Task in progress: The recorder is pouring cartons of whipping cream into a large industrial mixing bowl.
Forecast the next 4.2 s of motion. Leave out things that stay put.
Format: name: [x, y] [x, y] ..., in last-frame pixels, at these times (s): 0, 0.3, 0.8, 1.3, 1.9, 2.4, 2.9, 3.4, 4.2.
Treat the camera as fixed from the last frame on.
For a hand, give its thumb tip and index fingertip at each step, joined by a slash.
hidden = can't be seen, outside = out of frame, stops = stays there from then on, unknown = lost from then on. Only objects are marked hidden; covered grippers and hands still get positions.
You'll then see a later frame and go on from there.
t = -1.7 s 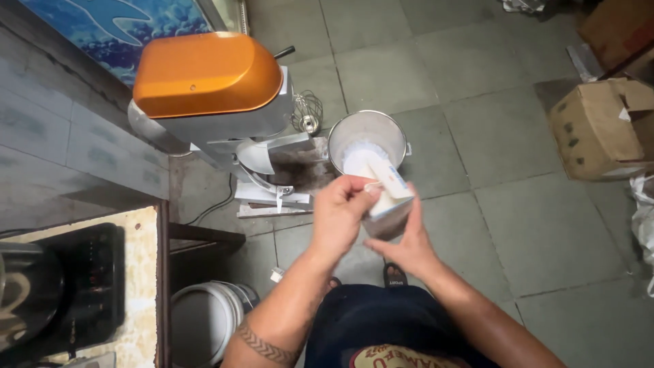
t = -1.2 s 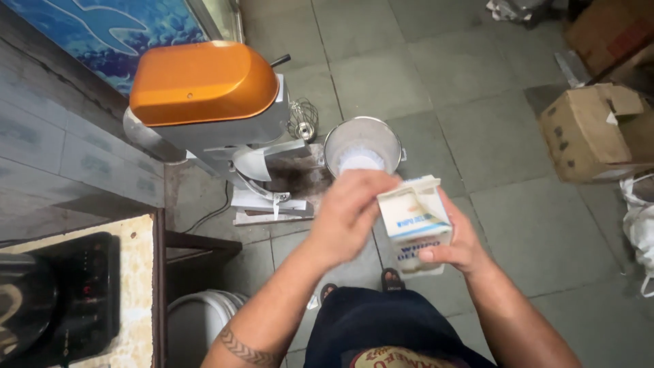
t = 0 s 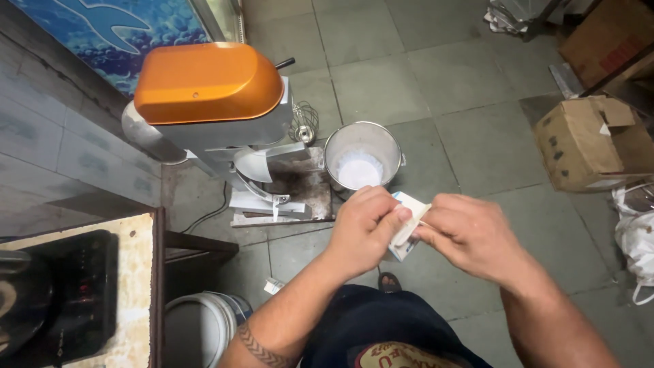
Whipo Delight cream carton: [406, 225] [385, 225] [405, 234] [409, 243] [408, 228] [451, 204] [443, 159] [409, 162] [386, 183]
left hand: [407, 215]/[398, 215] [369, 182]/[368, 188] [405, 226]/[391, 199] [406, 238]/[400, 232] [412, 269]/[393, 205] [450, 226]/[441, 200] [448, 186]/[421, 149] [425, 174]/[392, 160] [383, 179]/[390, 188]
right hand: [416, 234]/[427, 227] [424, 225]/[432, 224] [413, 221]/[416, 219] [429, 235]/[420, 220] [427, 227]/[427, 215] [441, 232]/[454, 199] [436, 185]/[437, 160] [408, 165]/[405, 163] [385, 178]/[388, 187]

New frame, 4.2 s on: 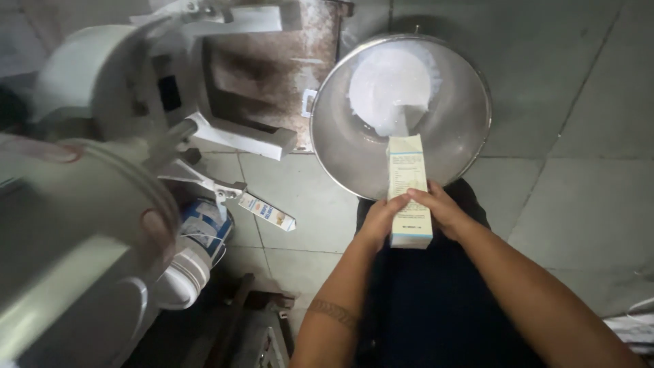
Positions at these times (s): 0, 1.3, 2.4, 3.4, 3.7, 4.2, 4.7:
Whipo Delight cream carton: [409, 191] [390, 164] [394, 163] [385, 164] [393, 150] [389, 157] [391, 151]
left hand: [404, 197]/[412, 199] [377, 181]/[379, 175] [416, 207]/[400, 177] [399, 194]/[388, 173] [394, 167]/[360, 141] [385, 177]/[364, 178] [374, 170]/[356, 181]
right hand: [411, 191]/[412, 183] [410, 170]/[397, 171] [390, 158]/[391, 163] [403, 162]/[392, 159] [398, 162]/[393, 164] [398, 160]/[393, 164] [400, 154]/[390, 154]

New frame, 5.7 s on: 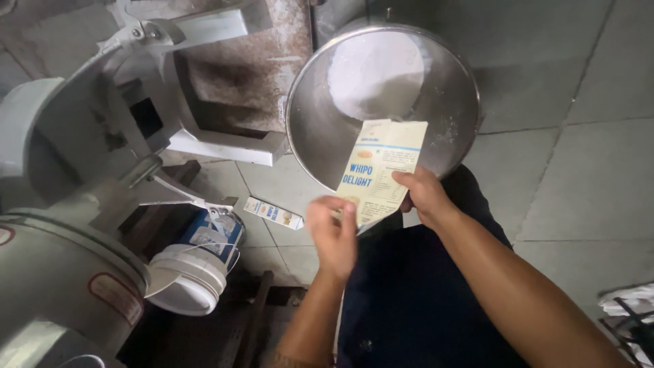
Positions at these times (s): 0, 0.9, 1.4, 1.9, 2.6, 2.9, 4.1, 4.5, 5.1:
Whipo Delight cream carton: [380, 174] [399, 201] [392, 197] [389, 196] [382, 166] [393, 145] [391, 151] [370, 163] [381, 166]
left hand: [359, 208]/[355, 213] [390, 271]/[383, 227] [396, 259]/[398, 240] [403, 254]/[408, 256] [376, 207]/[390, 221] [383, 187]/[399, 206] [392, 196]/[398, 219] [383, 208]/[391, 219] [371, 194]/[376, 206]
right hand: [395, 175]/[384, 174] [410, 150]/[402, 157] [414, 165]/[388, 165] [407, 154]/[376, 164] [391, 179]/[380, 193] [401, 187]/[393, 208] [401, 204]/[393, 213] [394, 199]/[384, 204] [381, 204]/[378, 194]

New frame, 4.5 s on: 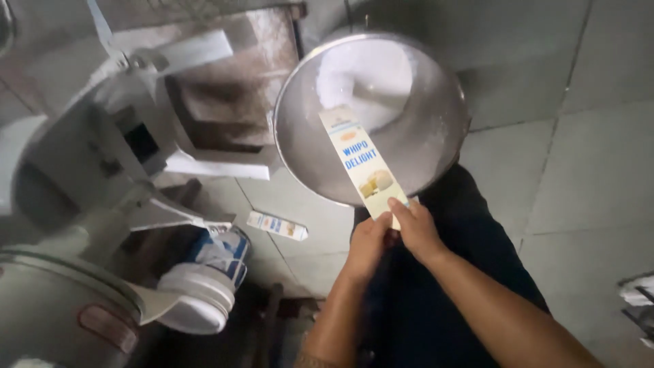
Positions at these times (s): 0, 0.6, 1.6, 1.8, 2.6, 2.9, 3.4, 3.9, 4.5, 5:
Whipo Delight cream carton: [365, 167] [377, 167] [382, 170] [385, 169] [391, 199] [376, 205] [386, 209] [378, 214] [368, 176] [396, 198]
left hand: [384, 210]/[395, 220] [370, 198]/[378, 208] [378, 190]/[383, 200] [384, 182]/[388, 177] [380, 181]/[380, 181] [349, 158]/[360, 168] [368, 165]/[370, 166] [341, 169]/[355, 175] [343, 188]/[340, 200] [364, 225]/[364, 211]
right hand: [394, 200]/[386, 205] [382, 206]/[378, 196] [385, 177]/[392, 175] [394, 169]/[387, 182] [393, 170]/[383, 173] [374, 181]/[380, 190] [381, 157]/[381, 165] [367, 164]/[369, 173] [429, 139]/[410, 158] [419, 145]/[401, 159]

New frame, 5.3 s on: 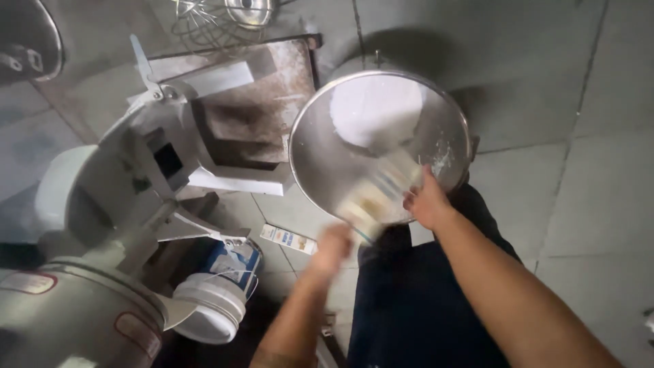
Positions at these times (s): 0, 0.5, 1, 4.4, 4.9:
Whipo Delight cream carton: [378, 196] [368, 167] [293, 244] hidden hidden
left hand: [343, 216]/[346, 226] [364, 216]/[381, 225] [304, 305]/[303, 301] unknown
right hand: [426, 165]/[410, 174] [457, 152]/[429, 173] [602, 253]/[586, 248] outside outside

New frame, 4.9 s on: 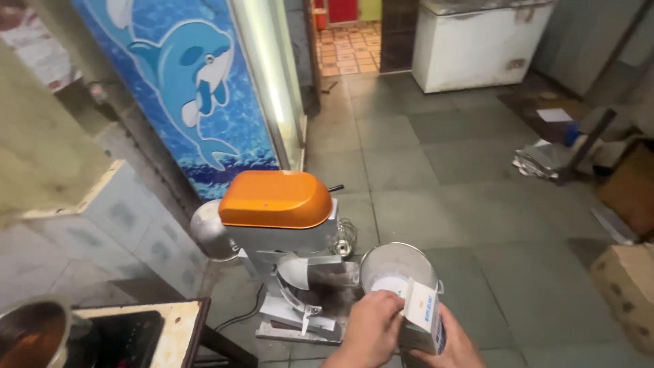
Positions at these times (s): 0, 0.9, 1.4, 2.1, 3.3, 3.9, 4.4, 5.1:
Whipo Delight cream carton: [421, 319] [459, 347] [448, 358] [427, 340] [398, 334] [419, 341] [429, 353] [428, 335]
left hand: [402, 318]/[404, 304] [425, 310]/[440, 284] [425, 322]/[429, 326] [425, 310]/[423, 315] [389, 293]/[390, 296] [420, 341]/[407, 318] [424, 341]/[421, 337] outside/[408, 320]
right hand: [414, 350]/[431, 300] outside/[456, 299] outside/[435, 318] [446, 329]/[450, 328] [444, 333]/[451, 331] [434, 335]/[437, 330] [461, 348]/[450, 332] [455, 337]/[451, 319]

